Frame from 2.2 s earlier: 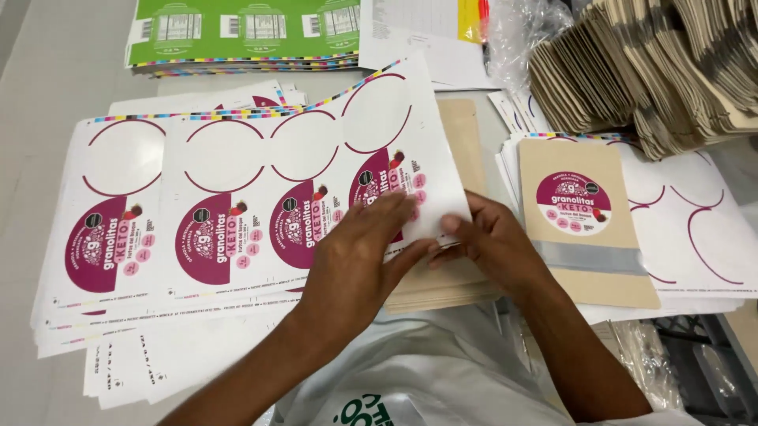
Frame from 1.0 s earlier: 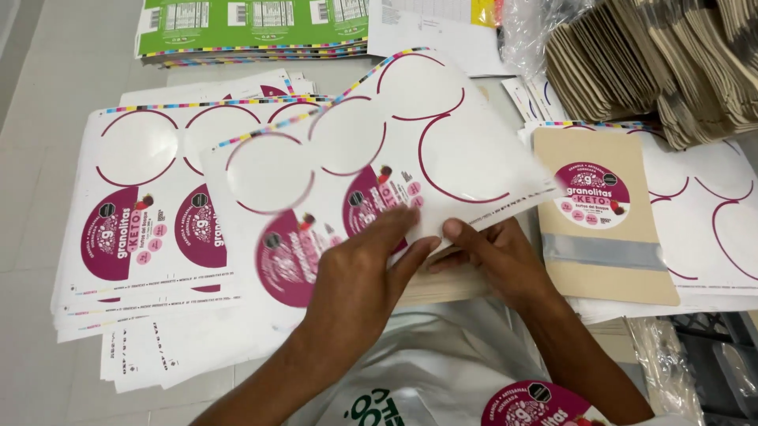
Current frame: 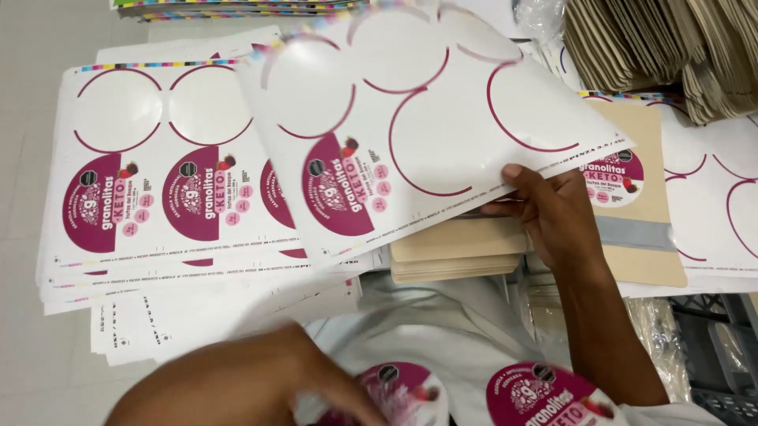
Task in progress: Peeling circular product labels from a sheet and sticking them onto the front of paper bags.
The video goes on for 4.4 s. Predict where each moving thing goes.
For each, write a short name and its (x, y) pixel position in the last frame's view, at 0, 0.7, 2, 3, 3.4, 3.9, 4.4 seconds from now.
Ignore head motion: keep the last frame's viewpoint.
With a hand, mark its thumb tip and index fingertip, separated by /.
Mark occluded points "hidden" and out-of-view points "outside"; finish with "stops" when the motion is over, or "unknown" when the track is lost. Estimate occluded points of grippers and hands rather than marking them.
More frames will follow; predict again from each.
white label sheet: (415, 128) (456, 89) hidden hidden hidden hidden hidden
round magenta granola label: (388, 396) (386, 393) (386, 393) (386, 393) (386, 393) (378, 379) (405, 216)
round magenta granola label: (346, 183) (386, 129) (456, 164) (443, 136) (486, 139) (597, 157) (597, 157)
kraft paper bag with window strip: (456, 240) (456, 240) (456, 240) (456, 240) (483, 151) (602, 176) (602, 176)
left hand: (342, 414)/(376, 413) (370, 193)/(374, 163) (410, 153)/(397, 151) (387, 97)/(383, 64) (401, 94)/(392, 66) (376, 337)/(381, 335) (402, 165)/(419, 142)
right hand: (507, 168)/(500, 181) (417, 197)/(405, 187) (496, 151)/(494, 168) (417, 208)/(402, 160) (550, 156)/(557, 154) (591, 159)/(596, 138) (441, 202)/(438, 188)

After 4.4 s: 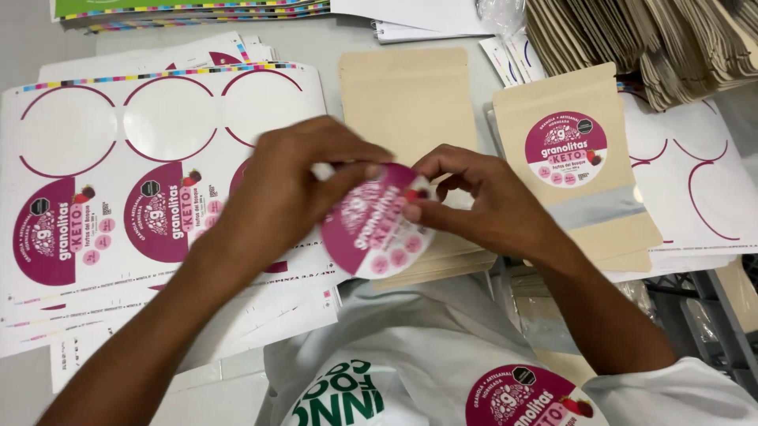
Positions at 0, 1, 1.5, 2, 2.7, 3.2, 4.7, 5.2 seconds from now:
round magenta granola label: (531, 400) (531, 400) (531, 400) (531, 400) (571, 379) (441, 203) (416, 144) (570, 164)
round magenta granola label: (379, 221) (414, 132) (411, 132) (491, 116) (544, 145) (544, 145) (544, 145) hidden
kraft paper bag with window strip: (410, 136) (410, 136) (410, 136) (494, 131) (555, 166) (555, 166) (555, 166) hidden
kraft paper bag with window strip: hidden hidden hidden (395, 221) (395, 221) (395, 221) (420, 156) (578, 180)
left hand: (373, 169)/(388, 145) (381, 110)/(369, 113) (370, 92)/(350, 55) (411, 101)/(395, 54) (543, 318)/(545, 321) (440, 164)/(449, 120) (360, 68)/(354, 50) (339, 256)/(321, 195)
right hand: (415, 203)/(412, 189) (439, 140)/(452, 148) (379, 182)/(377, 125) (553, 126)/(573, 122) (604, 145)/(613, 146) (462, 188)/(470, 196) (467, 170)/(490, 134) (625, 160)/(643, 144)

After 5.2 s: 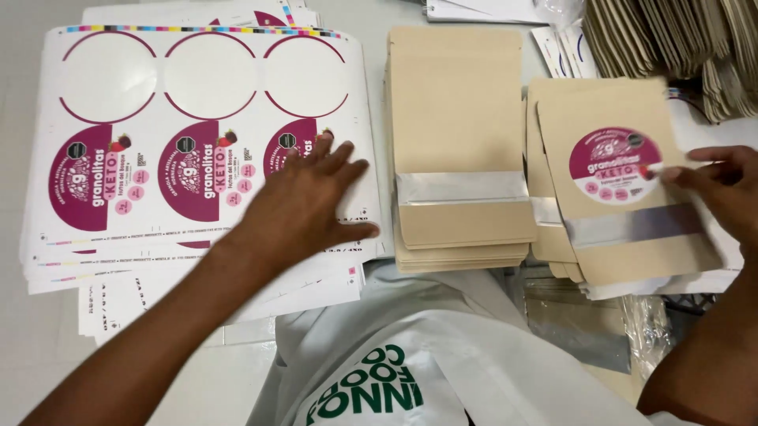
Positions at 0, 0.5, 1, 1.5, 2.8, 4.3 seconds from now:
white label sheet: (201, 130) (201, 130) (198, 125) (198, 120) (288, 98) (375, 125)
round magenta granola label: (296, 151) (296, 151) (293, 151) (291, 143) hidden (560, 373)
round magenta granola label: (206, 170) (206, 170) (206, 170) (200, 164) (281, 146) (406, 375)
round magenta granola label: (100, 176) (100, 176) (100, 176) (93, 175) hidden (324, 203)
left hand: (371, 233)/(359, 169) (381, 230)/(368, 182) (346, 192)/(344, 180) (343, 201)/(336, 183) (212, 183)/(218, 170) (389, 280)/(366, 196)
right hand: (672, 169)/(694, 154) (612, 146)/(619, 131) (399, 168)/(377, 197) (350, 181)/(346, 179) (449, 142)/(450, 125) (408, 191)/(398, 189)

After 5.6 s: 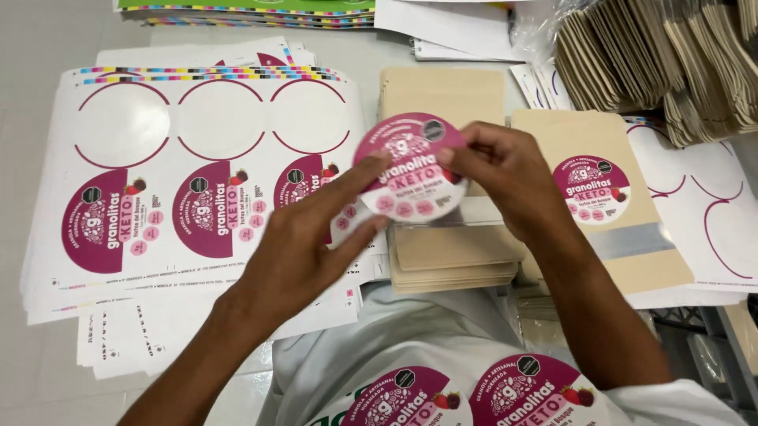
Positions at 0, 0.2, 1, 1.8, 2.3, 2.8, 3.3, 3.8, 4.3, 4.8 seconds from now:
round magenta granola label: (539, 394) (539, 394) (539, 394) (539, 394) (539, 394) (539, 394) (539, 394) (539, 394) (629, 338) (468, 151)
round magenta granola label: (409, 399) (409, 399) (409, 399) (412, 402) (460, 348) (452, 153) (436, 155) (381, 120) (278, 169) (278, 169)
round magenta granola label: (411, 168) (454, 167) (445, 150) (275, 115) (270, 155) (270, 155) (270, 155) hidden hidden hidden
kraft paper bag with window strip: (448, 178) (448, 178) (448, 178) (276, 134) (281, 173) (281, 173) (281, 173) (281, 173) hidden hidden
kraft paper bag with window strip: hidden hidden hidden (454, 170) (454, 170) (454, 170) (454, 170) (386, 144) (287, 186) (287, 186)
left hand: (387, 229)/(377, 150) (415, 190)/(375, 135) (415, 129)/(393, 93) (178, 25)/(143, 2) (316, 109)/(323, 125) (419, 126)/(405, 142) (407, 119)/(391, 84) (289, 45)/(256, 14) (242, 87)/(220, 73) (426, 124)/(411, 142)
right hand: (438, 155)/(439, 166) (486, 165)/(486, 177) (466, 151)/(495, 139) (416, 364)/(421, 361) (466, 270)/(470, 277) (482, 128)/(486, 139) (435, 168)/(435, 130) (514, 316)/(531, 339) (616, 262)/(621, 286) (487, 114)/(493, 126)

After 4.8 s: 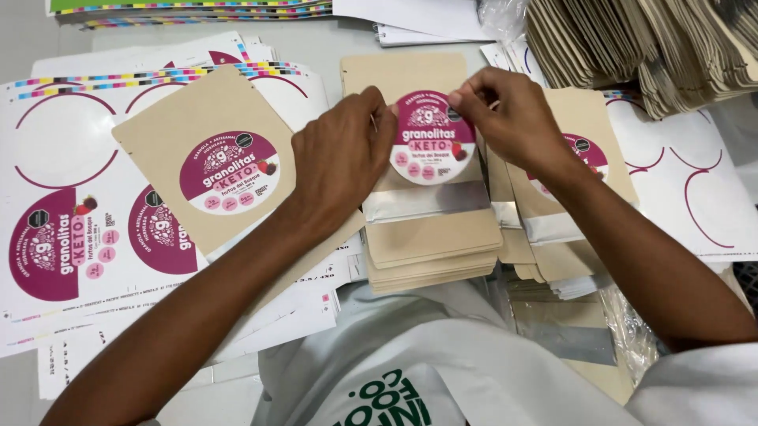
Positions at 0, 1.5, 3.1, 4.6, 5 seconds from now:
white label sheet: (130, 187) (130, 187) (228, 185) (318, 167) (370, 149)
round magenta granola label: (430, 137) (214, 167) (566, 176) stops
round magenta granola label: hidden hidden (333, 182) (515, 421) (518, 404)
round magenta granola label: (163, 231) (163, 231) (230, 246) (344, 171) (356, 184)
round magenta granola label: (64, 244) (64, 244) (82, 277) (244, 229) (273, 238)
kraft paper bag with window strip: (420, 160) (233, 189) (572, 198) stops
left hand: (387, 111)/(375, 131) (115, 120)/(109, 115) unknown
right hand: (454, 96)/(461, 108) (290, 164)/(307, 133) (389, 197)/(373, 182) (409, 186)/(400, 195) (404, 208)/(401, 216)

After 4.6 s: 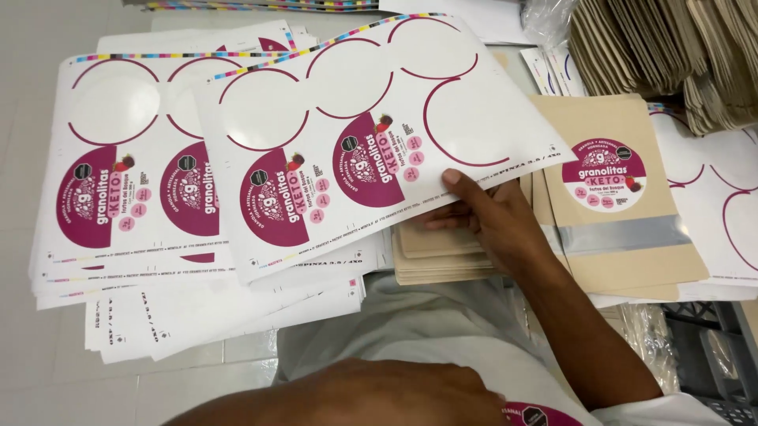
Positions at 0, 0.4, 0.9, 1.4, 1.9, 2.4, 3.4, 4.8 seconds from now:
white label sheet: (361, 144) (414, 128) (367, 102) (418, 118) (468, 40) hidden hidden hidden
round magenta granola label: (539, 415) (548, 394) stops
round magenta granola label: (379, 157) (390, 170) (306, 183) (408, 394) (408, 394) (408, 394) (408, 394) (426, 255)
round magenta granola label: (285, 196) (311, 207) (334, 189) (357, 172) (294, 52) (296, 61) (448, 132) (268, 146)
left hand: outside (421, 207)/(417, 179) (252, 194)/(242, 173) (398, 222)/(372, 177) (233, 70)/(253, 93) (253, 90)/(265, 85) (415, 110)/(400, 119) (288, 95)/(314, 131)
right hand: (443, 176)/(431, 187) (437, 196)/(431, 206) (495, 169)/(487, 146) (418, 195)/(412, 188) (475, 77)/(476, 85) outside (479, 103)/(487, 111) (457, 188)/(454, 205)

